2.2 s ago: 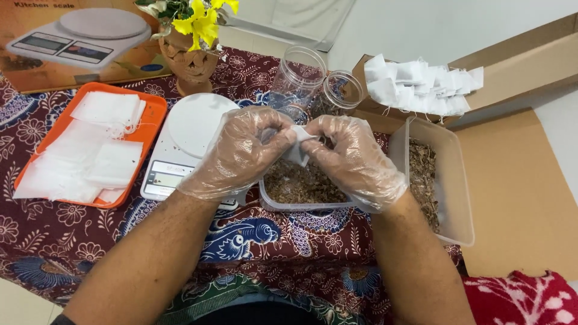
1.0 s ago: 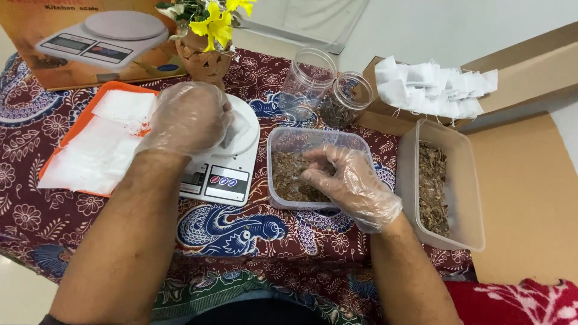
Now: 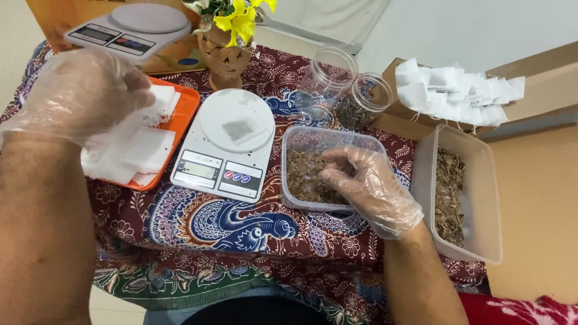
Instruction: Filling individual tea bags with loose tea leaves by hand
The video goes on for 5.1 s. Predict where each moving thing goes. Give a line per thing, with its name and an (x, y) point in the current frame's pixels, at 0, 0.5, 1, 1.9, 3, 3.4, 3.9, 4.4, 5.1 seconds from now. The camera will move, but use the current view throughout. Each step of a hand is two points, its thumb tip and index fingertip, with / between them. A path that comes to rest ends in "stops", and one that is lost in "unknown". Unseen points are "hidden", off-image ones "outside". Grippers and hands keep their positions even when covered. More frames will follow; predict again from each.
white drawstring tea bag: (151, 149) (151, 149) (159, 146) (295, 131) (333, 115) (336, 112) (328, 111) (325, 112) (327, 118)
left hand: (151, 97)/(144, 92) (170, 148)/(170, 124) (166, 146)/(167, 126) (290, 108)/(285, 117) (335, 141)/(328, 132) (342, 129)/(332, 140) (334, 127)/(324, 148) (329, 131)/(323, 147) (329, 135)/(319, 151)
right hand: (322, 172)/(319, 158) (322, 173)/(318, 159) (322, 172)/(318, 158) (315, 165)/(314, 148) (335, 134)/(336, 139) (333, 136)/(334, 136) (333, 136)/(334, 132) (327, 138)/(328, 132) (332, 143)/(330, 140)

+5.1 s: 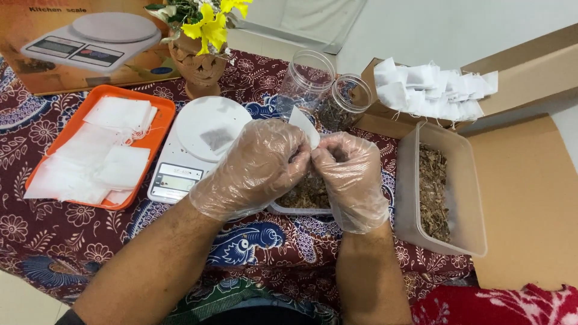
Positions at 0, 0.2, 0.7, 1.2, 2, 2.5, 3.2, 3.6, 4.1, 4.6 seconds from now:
white drawstring tea bag: (304, 127) (308, 128) (311, 130) (305, 131) (312, 139) (308, 144) (313, 153) (311, 164) (309, 161) (306, 154)
left hand: (309, 143)/(300, 160) (308, 144)/(300, 161) (307, 140)/(302, 160) (300, 145)/(290, 162) (294, 139)/(292, 151) (298, 138)/(297, 154) (306, 134)/(313, 138) (312, 147)/(318, 142) (313, 140)/(308, 161) (312, 135)/(301, 146)
right hand: (313, 150)/(311, 147) (310, 151)/(313, 149) (312, 151)/(314, 151) (303, 155)/(307, 153) (309, 151)/(314, 147) (313, 148)/(315, 148) (312, 144)/(309, 148) (320, 152)/(308, 144) (324, 153)/(312, 145) (320, 162)/(318, 156)

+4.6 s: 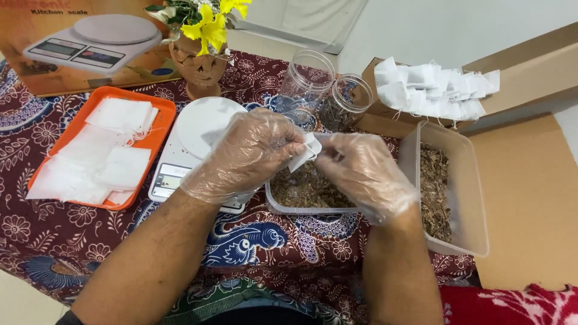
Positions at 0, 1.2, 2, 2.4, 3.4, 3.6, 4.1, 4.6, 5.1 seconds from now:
white drawstring tea bag: (304, 153) (282, 171) (291, 149) (299, 141) (294, 142) (293, 141) (293, 142) (296, 141) (298, 138)
left hand: (310, 133)/(300, 145) (301, 132)/(299, 142) (310, 140)/(305, 143) (299, 132)/(294, 143) (304, 132)/(299, 130) (305, 134)/(300, 128) (304, 137)/(299, 123) (305, 142)/(299, 120) (309, 149)/(291, 158)
right hand: (319, 161)/(318, 154) (300, 176)/(293, 162) (292, 160)/(297, 153) (307, 153)/(307, 136) (299, 149)/(300, 152) (299, 153)/(302, 152) (295, 153)/(300, 151) (302, 152)/(302, 153) (306, 153)/(304, 157)

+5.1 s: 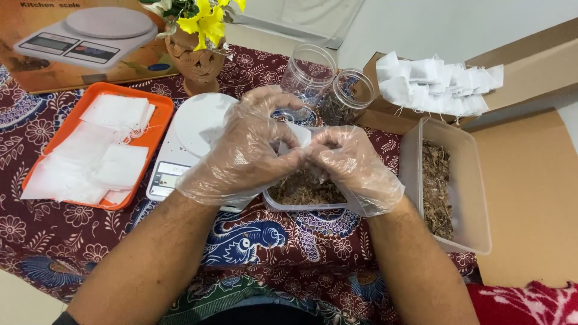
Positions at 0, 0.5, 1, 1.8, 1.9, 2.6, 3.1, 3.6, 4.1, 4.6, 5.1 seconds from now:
white drawstring tea bag: (298, 136) (300, 140) (301, 142) (307, 154) (307, 155) (303, 163) (309, 154) (309, 156) (307, 147) stops
left hand: (309, 149)/(290, 158) (290, 142)/(286, 154) (291, 142)/(292, 152) (311, 143)/(316, 145) (312, 148)/(320, 146) (316, 151)/(309, 154) (309, 140)/(315, 138) (314, 145)/(318, 141) (309, 133)/(304, 139) (305, 125)/(296, 142) (300, 132)/(300, 132)
right hand: (306, 152)/(304, 156) (318, 142)/(309, 139) (306, 157)/(304, 153) (314, 150)/(310, 155) (308, 149)/(307, 145) (301, 162)/(299, 163) (315, 154)/(311, 157) (315, 146)/(306, 142) (322, 146)/(313, 137) (274, 200)/(297, 190) (300, 184)/(305, 179)

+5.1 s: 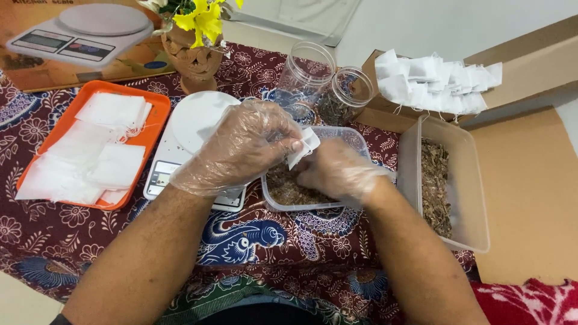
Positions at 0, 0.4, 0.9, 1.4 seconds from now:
right hand: (298, 183)/(304, 178) (319, 142)/(325, 142) (312, 141)/(313, 134) (330, 138)/(324, 134)

